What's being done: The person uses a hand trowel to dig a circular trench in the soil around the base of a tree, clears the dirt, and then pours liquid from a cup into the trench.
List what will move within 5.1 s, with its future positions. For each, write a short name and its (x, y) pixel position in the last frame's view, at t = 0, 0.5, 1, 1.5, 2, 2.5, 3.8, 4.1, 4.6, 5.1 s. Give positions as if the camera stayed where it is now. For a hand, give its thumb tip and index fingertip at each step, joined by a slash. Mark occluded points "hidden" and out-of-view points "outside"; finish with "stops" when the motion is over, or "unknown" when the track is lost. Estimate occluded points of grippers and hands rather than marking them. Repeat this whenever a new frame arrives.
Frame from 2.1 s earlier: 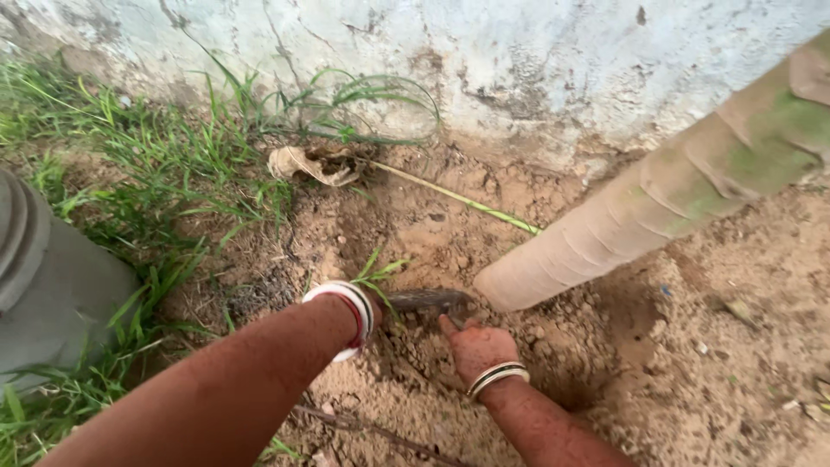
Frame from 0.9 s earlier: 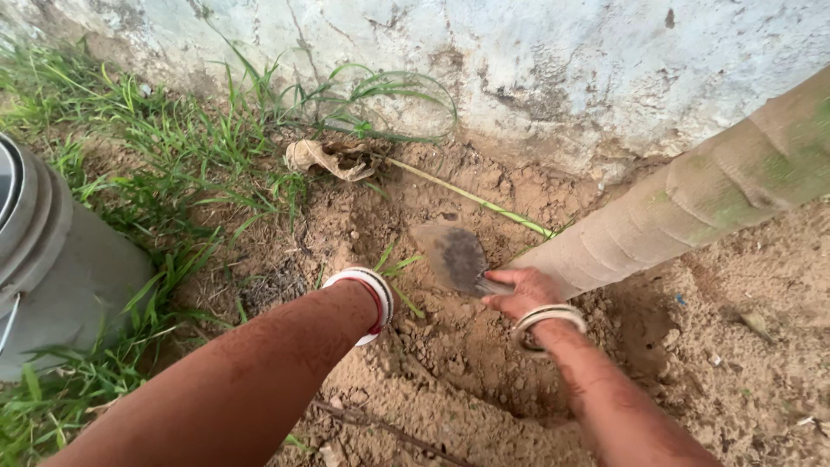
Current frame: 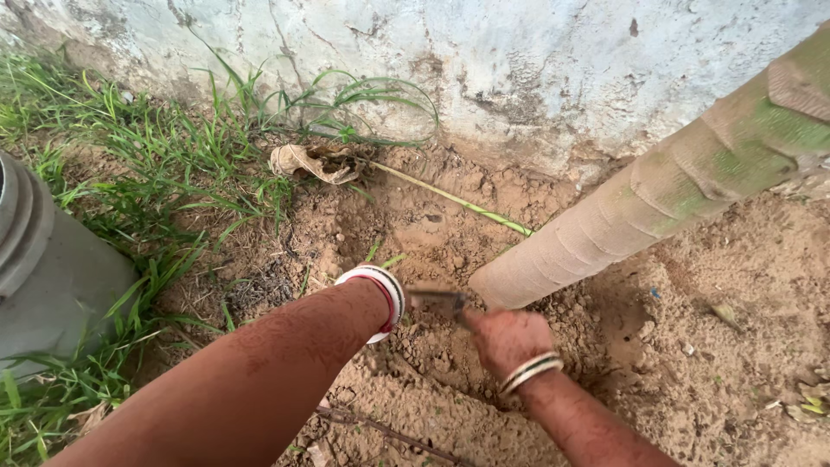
metal hand trowel: (442, 301) (455, 311) (457, 280) (445, 308) (469, 261) (463, 318) (481, 284) (481, 309) (490, 287) (491, 316)
right hand: (478, 340)/(474, 319) (506, 335)/(477, 314) (482, 332)/(482, 297) (483, 354)/(464, 325) (504, 292)/(496, 261) (514, 350)/(494, 319) (495, 306)/(500, 292) (498, 330)/(500, 319) (513, 311)/(510, 291) (525, 341)/(513, 316)

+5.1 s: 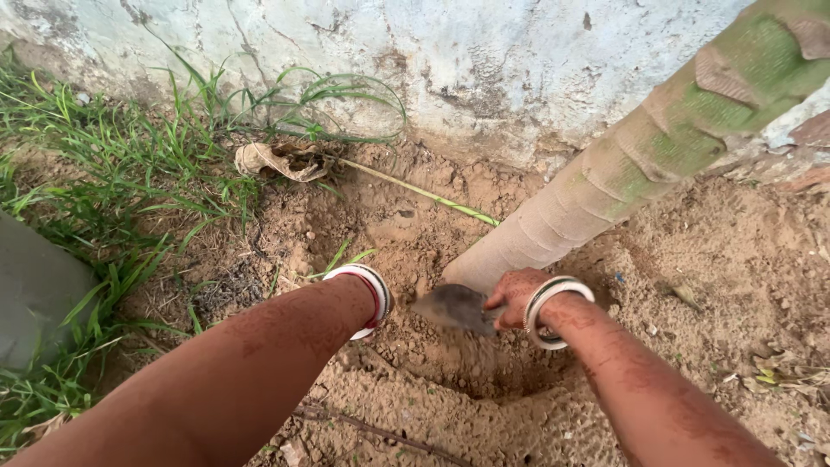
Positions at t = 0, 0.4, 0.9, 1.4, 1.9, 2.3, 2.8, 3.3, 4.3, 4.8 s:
metal hand trowel: (464, 309) (456, 281) (476, 314) (462, 317) (505, 296) (504, 317) (481, 324) (490, 322) (456, 258) (449, 245)
left hand: (346, 338)/(365, 309) (347, 336)/(366, 307) (352, 334)/(373, 306) (360, 332)/(381, 304) (376, 328)/(398, 300) (389, 327)/(412, 299) (398, 328)/(421, 301) (393, 331)/(418, 304) (386, 327)/(413, 300) (373, 324)/(402, 295)
right hand: (497, 331)/(486, 308) (491, 309)/(483, 289) (514, 326)/(505, 308) (505, 340)/(483, 316) (551, 323)/(526, 296) (563, 334)/(530, 323) (516, 345)/(504, 337) (530, 345)/(507, 315) (473, 294)/(471, 273) (468, 288)/(469, 269)

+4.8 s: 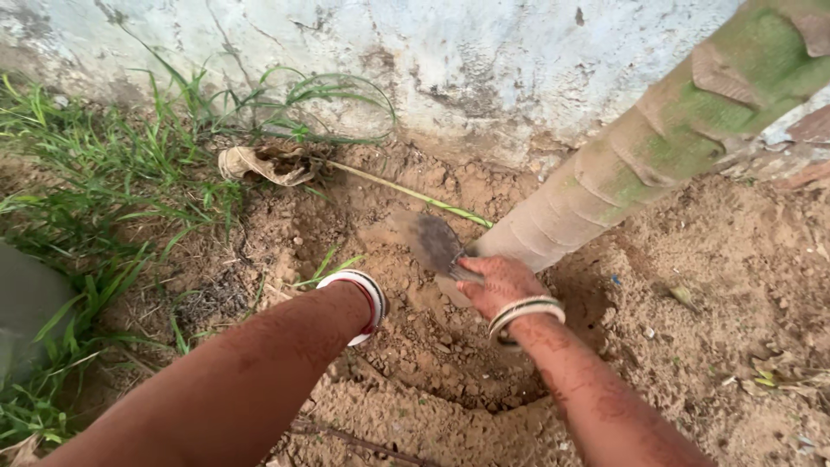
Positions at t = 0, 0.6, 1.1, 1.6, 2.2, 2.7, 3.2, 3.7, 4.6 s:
metal hand trowel: (441, 249) (446, 244) (435, 256) (441, 264) (441, 240) (431, 261) (442, 264) (434, 282) (425, 266)
left hand: (364, 330)/(394, 300) (357, 330)/(391, 299) (354, 315)/(380, 290) (344, 323)/(370, 293) (329, 327)/(355, 290) (326, 321)/(349, 283) (321, 324)/(349, 287) (313, 321)/(333, 285) (330, 325)/(346, 289)
right hand: (460, 293)/(463, 273) (458, 290)/(465, 270) (453, 288)/(457, 272) (455, 290)/(458, 272) (451, 266)/(451, 255) (443, 278)/(445, 268) (455, 277)/(457, 275) (445, 291)/(449, 293) (448, 279)/(448, 276)

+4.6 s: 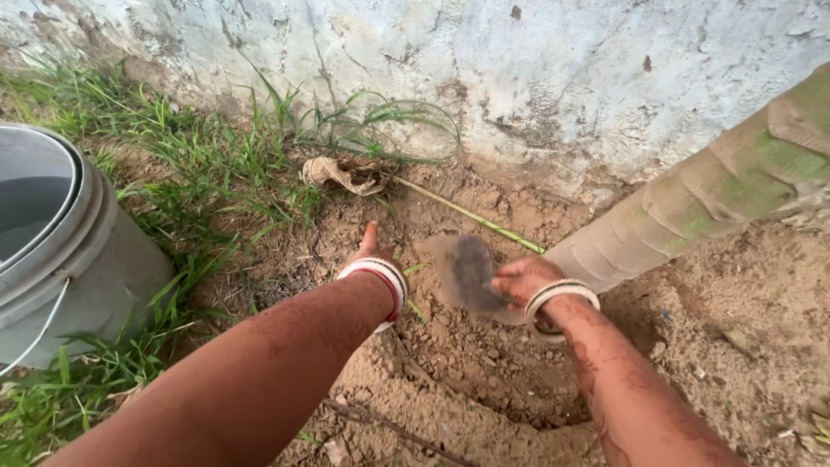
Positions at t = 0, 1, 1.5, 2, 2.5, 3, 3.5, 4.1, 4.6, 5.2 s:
metal hand trowel: (476, 276) (449, 273) (421, 249) (405, 254) (391, 239) (353, 237) stops
left hand: (386, 322)/(400, 291) (389, 309)/(399, 279) (360, 307)/(371, 279) (380, 270)/(389, 256) (396, 259)/(398, 231) (395, 182)/(417, 229) (453, 196)/(460, 162) (390, 146)/(420, 204) (418, 185)/(424, 153) (287, 168)/(253, 138)
right hand: (495, 291)/(494, 289) (479, 283)/(477, 270) (470, 245)/(460, 245) (442, 239)/(430, 238) (413, 253)/(407, 229) (402, 200)/(415, 181) (478, 165)/(456, 174) (417, 158)/(419, 157) (455, 139)/(383, 158) (271, 146)/(281, 137)

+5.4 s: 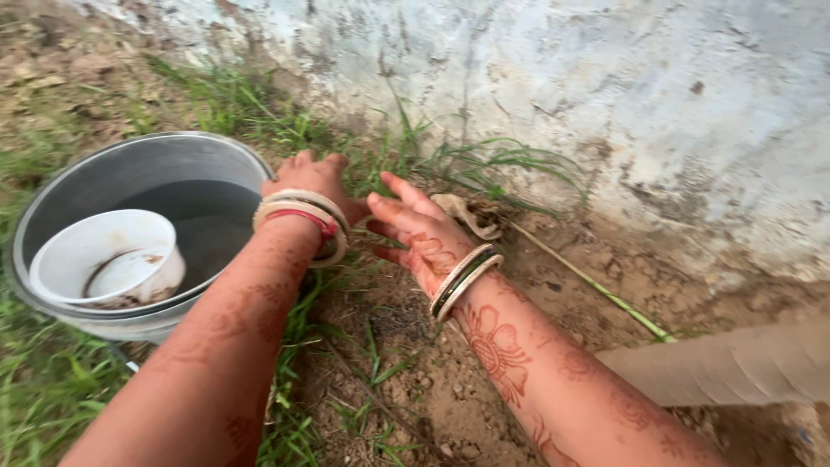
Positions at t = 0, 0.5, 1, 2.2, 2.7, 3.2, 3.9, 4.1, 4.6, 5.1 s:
white plastic cup: (109, 261) (109, 261) (163, 230) hidden (209, 227) (238, 149) (460, 182) (520, 211) (611, 301) (640, 340)
left hand: (372, 208)/(341, 159) (230, 245)/(156, 216) (177, 260)/(166, 246) (206, 279)/(206, 264) (165, 271)/(184, 241) (200, 184)/(232, 155) (424, 191)/(438, 189) (479, 222)/(496, 217) (574, 295)/(584, 300) (583, 339)/(614, 336)
right hand: (376, 199)/(384, 177) (249, 265)/(259, 205) (261, 294)/(249, 240) (267, 301)/(254, 237) (266, 300)/(251, 234) (295, 263)/(315, 181) (470, 238)/(522, 162) (527, 268)/(551, 203) (616, 341)/(623, 335) (644, 380)/(644, 372)

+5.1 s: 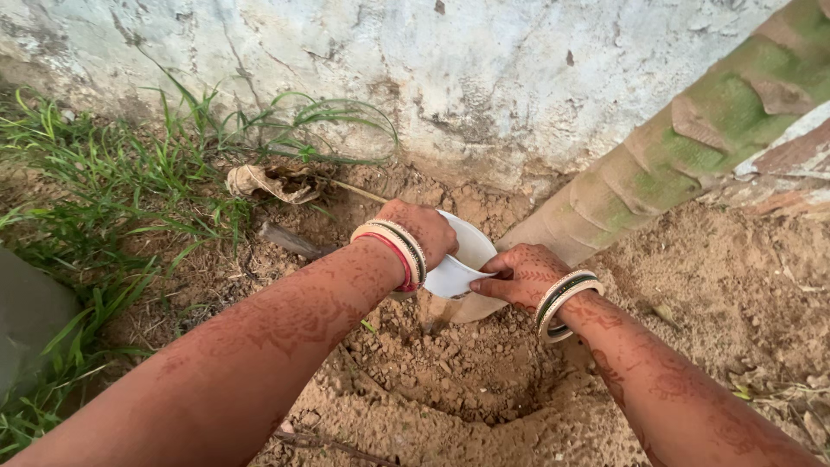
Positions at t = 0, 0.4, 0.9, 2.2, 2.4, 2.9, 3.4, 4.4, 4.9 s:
white plastic cup: (456, 256) (479, 275) (526, 309) (584, 295) (589, 286) (571, 305) (519, 309) (417, 223) (394, 236)
left hand: (404, 271)/(437, 259) (454, 269)/(462, 270) (501, 307)/(505, 307) (507, 255)/(485, 232) (515, 252)/(492, 223) (498, 242)/(489, 243) (442, 221)/(443, 230) (432, 209)/(434, 222) (410, 216)/(412, 232)
right hand: (476, 291)/(482, 284) (499, 308)/(504, 300) (554, 337)/(554, 327) (607, 316)/(610, 300) (605, 309)/(612, 292) (594, 328)/(597, 309) (554, 334)/(560, 314) (441, 268)/(457, 253) (421, 280)/(438, 262)

